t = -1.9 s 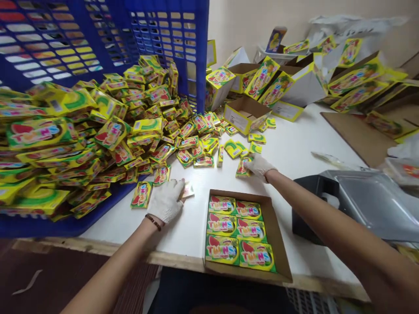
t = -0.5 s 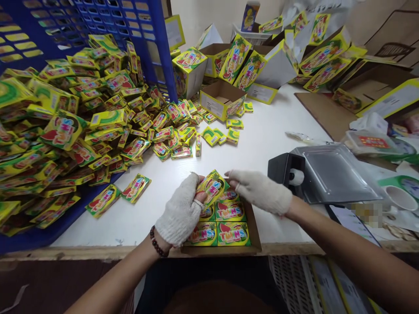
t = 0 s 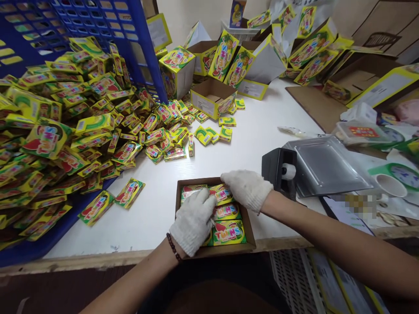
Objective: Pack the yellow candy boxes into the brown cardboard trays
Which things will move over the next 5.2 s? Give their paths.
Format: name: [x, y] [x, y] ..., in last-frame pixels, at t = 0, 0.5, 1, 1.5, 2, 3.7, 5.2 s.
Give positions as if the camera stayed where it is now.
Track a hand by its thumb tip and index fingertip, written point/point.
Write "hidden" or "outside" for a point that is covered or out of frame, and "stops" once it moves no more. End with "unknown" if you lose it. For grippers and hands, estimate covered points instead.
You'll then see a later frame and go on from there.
yellow candy box: [130, 193] [130, 193] [130, 193] [133, 192] [172, 200] [199, 239] [199, 239]
yellow candy box: [96, 208] [96, 208] [96, 208] [96, 208] [96, 208] [151, 205] [192, 211]
yellow candy box: [203, 136] [203, 136] [203, 136] [206, 137] [218, 228] [232, 233] [232, 233]
yellow candy box: [191, 147] [191, 147] [191, 147] [191, 147] [191, 147] [194, 144] [192, 193]
left hand: [209, 207]/[213, 205] [214, 218]/[215, 217] [244, 238]/[236, 199] [132, 200]/[128, 191] [172, 217]/[160, 190] [150, 216]/[144, 198] [175, 195]/[172, 176]
right hand: [229, 183]/[226, 185] [230, 186]/[230, 188] [213, 143]/[210, 140] [208, 137]/[208, 136] [205, 208]/[203, 214] [193, 145]/[195, 139] [203, 199]/[199, 199]

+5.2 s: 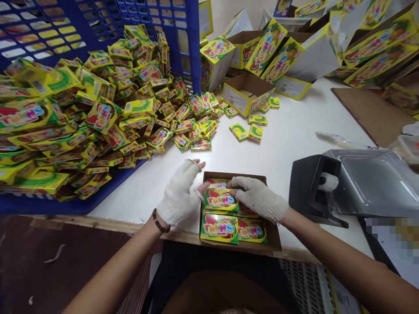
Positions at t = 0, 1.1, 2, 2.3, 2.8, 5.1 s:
yellow candy box: [201, 146] [184, 162] [235, 230] [234, 232] [233, 231] [222, 228]
yellow candy box: hidden [222, 152] [220, 182] [218, 182] [216, 184] [213, 183]
yellow candy box: hidden [207, 150] [207, 150] [207, 150] [207, 150] [260, 215]
left hand: [206, 182]/[205, 164] [180, 170]/[176, 160] [227, 242]/[231, 216] [226, 243]/[229, 221] [224, 244]/[227, 213] [229, 230]/[230, 214]
right hand: [230, 192]/[225, 191] [228, 149]/[226, 145] [231, 185]/[225, 177] [230, 189]/[225, 185] [238, 193]/[223, 191] [253, 201]/[249, 201]

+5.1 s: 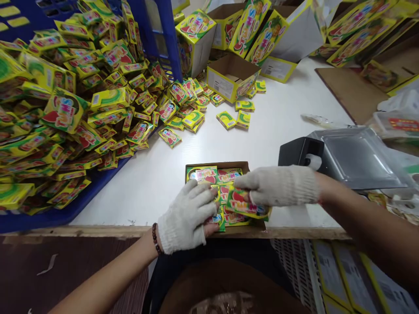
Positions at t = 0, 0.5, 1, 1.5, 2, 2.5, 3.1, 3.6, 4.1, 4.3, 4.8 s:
yellow candy box: [213, 220] [204, 218] [204, 218] [204, 218] [204, 218] [204, 218] [204, 218] hidden hidden hidden hidden
yellow candy box: [247, 203] [239, 217] [238, 218] [238, 218] [238, 218] [238, 218] [238, 218] hidden hidden hidden hidden
yellow candy box: [170, 137] [171, 139] [165, 147] [234, 188] [232, 194] [231, 196] [231, 196] hidden hidden hidden hidden
yellow candy box: [194, 120] [194, 120] [194, 120] [194, 120] [194, 120] [201, 115] [211, 168] [236, 169] [230, 194] [237, 194] [237, 194]
yellow candy box: hidden hidden hidden hidden hidden hidden [197, 120] [197, 120] [196, 120] [192, 121] [234, 164]
left hand: [219, 222]/[219, 205] [178, 148]/[173, 140] [174, 153]/[164, 143] [227, 198]/[232, 170] [190, 135]/[188, 127] [197, 127]/[195, 121] [198, 180]/[209, 169] [221, 175]/[234, 170] [201, 133]/[197, 125] [195, 128]/[193, 125] [219, 189]/[220, 185]
right hand: [240, 190]/[237, 191] [248, 217]/[236, 211] [246, 221]/[237, 215] [236, 181]/[231, 178] [245, 211]/[245, 208] [247, 213]/[246, 209] [240, 214]/[238, 208] [237, 165]/[226, 158] [236, 197]/[225, 187] [229, 173]/[226, 168] [238, 164]/[232, 156]

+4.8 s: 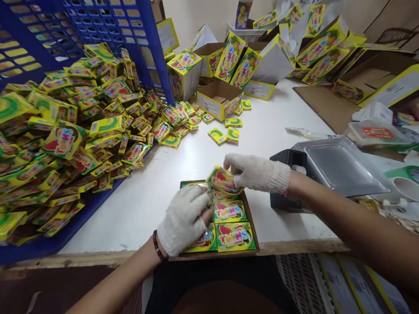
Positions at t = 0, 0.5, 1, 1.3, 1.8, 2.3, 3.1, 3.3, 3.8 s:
yellow candy box: [224, 181] [219, 192] [219, 193] [219, 193] hidden hidden hidden hidden hidden
yellow candy box: [171, 140] [171, 140] [176, 147] [173, 157] [214, 178] [225, 209] [230, 210] [230, 210] hidden
yellow candy box: [162, 131] [162, 131] [162, 131] [162, 131] [162, 131] [163, 128] [192, 154] [225, 179] [229, 185]
left hand: [211, 207]/[211, 203] [194, 171]/[192, 168] [177, 154]/[177, 146] [176, 162]/[174, 152] [212, 180]/[210, 169] [171, 139]/[169, 127] [191, 164]/[186, 148] [216, 188]/[217, 168] [222, 197]/[219, 190]
right hand: [228, 180]/[223, 172] [227, 193]/[224, 195] [227, 202]/[219, 197] [227, 196]/[218, 194] [219, 195]/[210, 168] [230, 220]/[224, 219] [226, 169]/[222, 155] [234, 172]/[225, 166] [224, 184]/[224, 170]

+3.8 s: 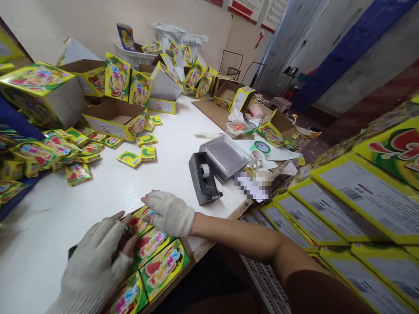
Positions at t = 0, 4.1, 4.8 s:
yellow candy box: [141, 220] [149, 223] [149, 223]
yellow candy box: [148, 154] [148, 154] [149, 190]
yellow candy box: [146, 140] [146, 140] [113, 177]
left hand: [136, 238]/[133, 230] [63, 150]/[53, 143] [85, 222]/[86, 203]
right hand: [143, 217]/[140, 201] [199, 141]/[196, 140] [120, 182]/[116, 172]

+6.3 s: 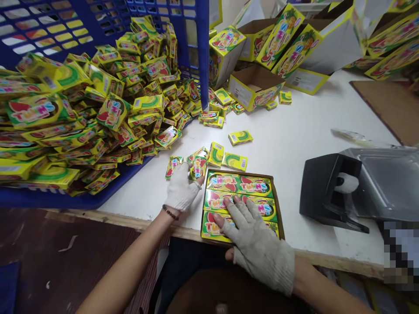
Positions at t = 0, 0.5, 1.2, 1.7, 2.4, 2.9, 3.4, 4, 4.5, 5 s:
yellow candy box: [198, 168] [219, 171] [219, 199] [224, 200] [224, 200] [224, 200] [224, 200] [224, 200] hidden hidden
yellow candy box: [174, 167] [174, 167] [203, 168] [219, 177] [221, 178] [222, 179] [222, 179] [222, 179] hidden hidden
yellow candy box: [197, 156] [197, 156] [197, 156] [197, 156] [251, 184] [255, 228] [267, 230] stops
yellow candy box: [216, 154] [216, 154] [216, 154] [216, 154] [216, 154] [222, 151] [276, 183] [258, 203] [273, 201] [273, 201]
yellow candy box: [235, 161] [235, 161] [235, 161] [235, 161] [235, 161] [235, 161] [235, 161] [243, 167] [274, 181] [241, 183]
left hand: [202, 177]/[195, 169] [217, 182]/[202, 165] [199, 181]/[193, 156] [219, 186]/[223, 179] [238, 195]/[242, 161] [224, 153]/[215, 143] [258, 184]/[263, 179] [238, 168]/[245, 160] [274, 178]/[273, 175] [243, 182]/[238, 170]
right hand: [222, 254]/[213, 216] [232, 185]/[232, 156] [224, 182]/[223, 177] [223, 180]/[221, 170] [252, 176]/[249, 158] [258, 218]/[250, 209] [277, 174]/[268, 161] [258, 199]/[250, 196] [284, 164]/[272, 157] [255, 176]/[246, 169]

